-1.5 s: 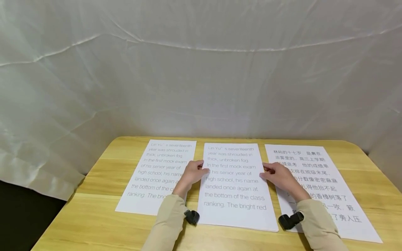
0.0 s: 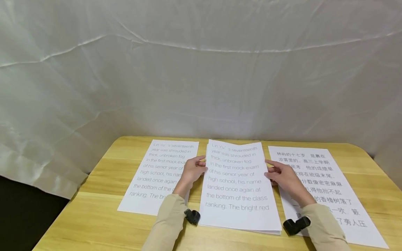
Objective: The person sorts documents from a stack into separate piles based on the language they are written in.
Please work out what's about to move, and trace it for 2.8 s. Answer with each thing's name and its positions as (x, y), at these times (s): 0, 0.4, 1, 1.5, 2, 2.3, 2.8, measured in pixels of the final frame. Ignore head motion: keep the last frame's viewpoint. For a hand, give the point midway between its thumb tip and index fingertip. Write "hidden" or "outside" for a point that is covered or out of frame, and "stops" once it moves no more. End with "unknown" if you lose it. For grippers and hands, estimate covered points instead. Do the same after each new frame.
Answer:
white sheet with English text: (237, 182) (241, 180) (242, 180) (240, 185) (234, 178) (223, 174) hidden
left hand: (207, 162) (209, 161) (211, 161) (212, 163) (204, 159) (195, 156) unknown
right hand: (267, 167) (272, 164) (273, 165) (272, 168) (265, 163) (255, 160) unknown

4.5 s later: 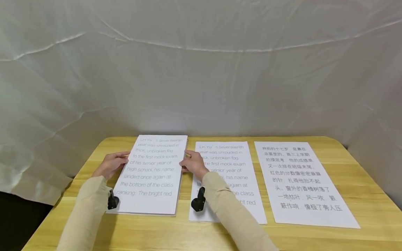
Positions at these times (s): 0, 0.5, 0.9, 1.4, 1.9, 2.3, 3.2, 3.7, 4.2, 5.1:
left hand: (131, 156) (131, 158) (131, 159) (129, 158) (143, 151) (164, 150) (195, 153) (195, 158) (197, 164) (201, 167)
right hand: (184, 157) (184, 159) (184, 160) (187, 157) (202, 152) (219, 151) (251, 156) (253, 160) (253, 164) (251, 165)

